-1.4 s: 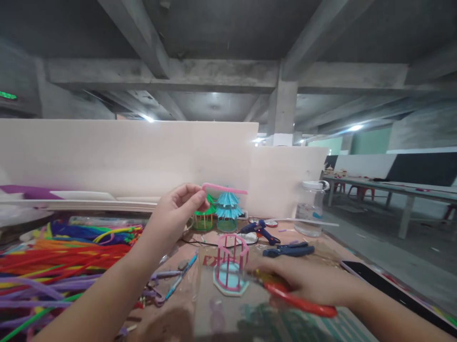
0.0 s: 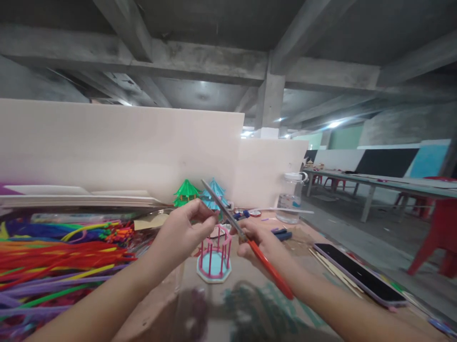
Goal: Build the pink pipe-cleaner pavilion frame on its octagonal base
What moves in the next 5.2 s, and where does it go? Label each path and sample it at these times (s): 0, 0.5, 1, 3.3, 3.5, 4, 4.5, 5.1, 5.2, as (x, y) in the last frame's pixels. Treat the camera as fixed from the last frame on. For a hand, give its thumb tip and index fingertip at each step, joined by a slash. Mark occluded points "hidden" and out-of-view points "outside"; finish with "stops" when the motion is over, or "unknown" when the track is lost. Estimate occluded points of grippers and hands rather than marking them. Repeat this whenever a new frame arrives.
red and yellow handled scissors: (248, 242) (266, 253) (263, 270) stops
pink pipe-cleaner piece: (216, 217) (200, 196) (207, 206) hidden (193, 201) hidden hidden hidden hidden
blue hot glue gun: (241, 216) (241, 216) (241, 216) (241, 216) (241, 216) (252, 197) (257, 216) (242, 235) (243, 234)
left hand: (216, 217)/(209, 225) (204, 199)/(199, 205) (209, 209)/(210, 210) (176, 226)/(190, 226) (194, 209)/(202, 213) (203, 229)/(207, 229) (208, 245)/(208, 249) (209, 249)/(202, 253) (208, 248)/(202, 253)
right hand: (226, 247)/(230, 239) (254, 254)/(260, 251) (259, 272)/(256, 259) (250, 227)/(252, 219) (242, 227)/(245, 224) (248, 207)/(245, 211) (251, 225)/(254, 231) (246, 241)/(254, 256) (245, 241)/(251, 256)

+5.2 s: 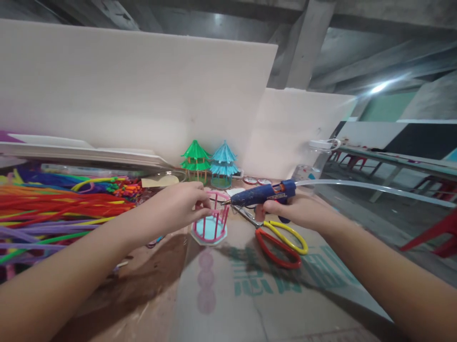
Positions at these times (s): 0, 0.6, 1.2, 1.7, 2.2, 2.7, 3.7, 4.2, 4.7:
blue hot glue gun: (266, 195) (260, 200) (259, 201) (259, 201) (259, 201) (260, 201) (259, 201) (258, 201) (268, 191)
left hand: (214, 209)/(207, 213) (211, 209)/(208, 214) (211, 210)/(206, 214) (209, 209)/(207, 214) (209, 209)/(206, 214) (209, 208)/(207, 214) (210, 208)/(204, 214) (209, 208)/(203, 214) (204, 206)/(201, 212)
right hand: (255, 205)/(259, 220) (251, 209)/(265, 226) (249, 209)/(265, 226) (248, 211)/(247, 215) (247, 211)/(240, 212) (245, 211)/(238, 212) (246, 213)/(249, 220) (246, 211)/(241, 212) (256, 201)/(261, 216)

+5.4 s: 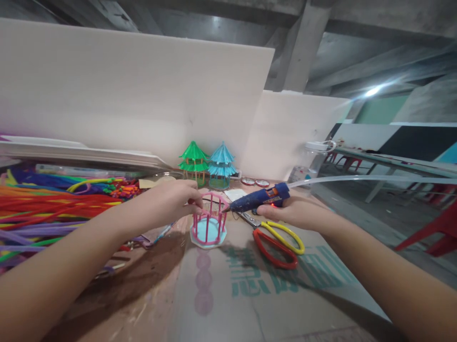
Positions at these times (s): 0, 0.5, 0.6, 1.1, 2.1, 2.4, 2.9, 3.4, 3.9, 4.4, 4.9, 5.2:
pink pipe-cleaner piece: hidden hidden hidden hidden hidden hidden (203, 177) (211, 187) (211, 193) (216, 201) (209, 213) (209, 213)
blue hot glue gun: (261, 199) (260, 198) (260, 198) (260, 199) (269, 177) (251, 172) (246, 186) stops
left hand: (200, 206)/(196, 213) (199, 207)/(196, 213) (200, 207)/(196, 213) (201, 207)/(196, 213) (201, 204)/(196, 211) (195, 191)/(196, 199) (195, 182)/(202, 179) (206, 185)/(199, 194) (209, 192)/(203, 199) (213, 201)/(210, 204) (202, 208)/(203, 212) (202, 208)/(203, 212)
right hand: (253, 208)/(252, 208) (252, 209)/(246, 206) (252, 209)/(245, 206) (250, 210)/(246, 208) (259, 184)/(259, 203) (246, 179)/(247, 184) (247, 191)/(252, 194) (267, 202)/(274, 208) (211, 192)/(216, 195) (215, 202)/(218, 205) (212, 206)/(214, 214) (212, 210)/(213, 216)

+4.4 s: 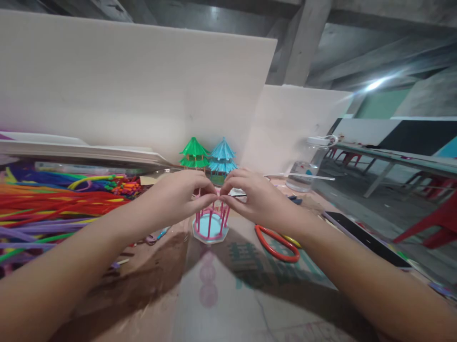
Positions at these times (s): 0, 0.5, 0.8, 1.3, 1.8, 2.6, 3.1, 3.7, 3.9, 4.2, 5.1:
pink pipe-cleaner piece: (218, 197) (211, 209) (211, 209) (211, 208) (210, 209) hidden hidden hidden hidden hidden hidden
left hand: (215, 196)/(212, 199) (204, 204)/(205, 208) (204, 203)/(205, 208) (203, 203)/(205, 209) (203, 203)/(204, 209) (221, 209)/(213, 207) (211, 208)/(207, 211) (214, 209)/(208, 212) (214, 207)/(209, 211) (199, 202)/(205, 204) (215, 207)/(211, 210)
right hand: (218, 197)/(221, 201) (214, 202)/(216, 209) (214, 205)/(215, 211) (214, 207)/(214, 212) (212, 204)/(213, 209) (216, 225)/(212, 230) (214, 225)/(216, 237) (215, 225)/(220, 240) (216, 225)/(217, 237) (216, 228)/(214, 231) (216, 228)/(215, 237)

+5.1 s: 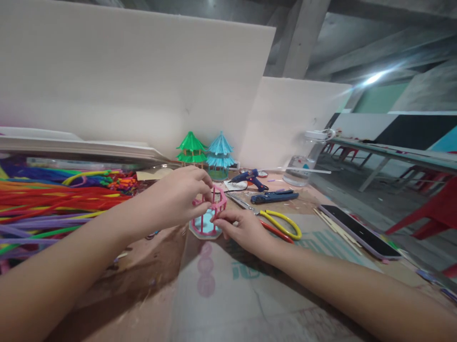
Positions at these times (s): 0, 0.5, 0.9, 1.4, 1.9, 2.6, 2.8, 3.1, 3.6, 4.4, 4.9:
left hand: (212, 201)/(208, 204) (212, 201)/(208, 204) (212, 201)/(210, 203) (205, 199)/(209, 197) (205, 202)/(205, 204) (209, 197)/(212, 196) (217, 200)/(221, 198) (218, 204)/(220, 202) (216, 205)/(216, 204) (216, 204)/(216, 203) (216, 204)/(213, 208)
right hand: (213, 222)/(212, 230) (213, 221)/(213, 231) (213, 221)/(213, 231) (217, 218)/(214, 225) (229, 205)/(221, 201) (230, 205)/(230, 214) (222, 216)/(217, 217) (216, 217)/(212, 223) stops

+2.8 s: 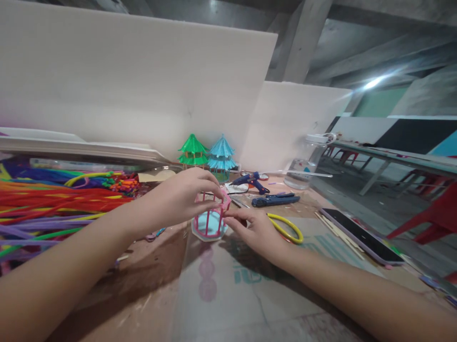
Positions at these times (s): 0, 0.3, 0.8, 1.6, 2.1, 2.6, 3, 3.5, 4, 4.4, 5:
left hand: (219, 203)/(223, 201) (220, 206)/(222, 204) (218, 207)/(218, 207) (218, 207)/(218, 206) (219, 207)/(215, 210) (216, 202)/(217, 200) (206, 210)/(208, 207) (217, 216)/(213, 217) (220, 217)/(216, 219) (221, 217)/(216, 219) (217, 203)/(220, 206)
right hand: (224, 218)/(219, 219) (218, 220)/(214, 226) (218, 220)/(215, 227) (218, 220)/(215, 229) (217, 221)/(214, 227) (219, 219)/(216, 227) (227, 201)/(226, 209) (218, 206)/(218, 211) (217, 207)/(216, 213) (217, 208)/(216, 213) (237, 203)/(227, 203)

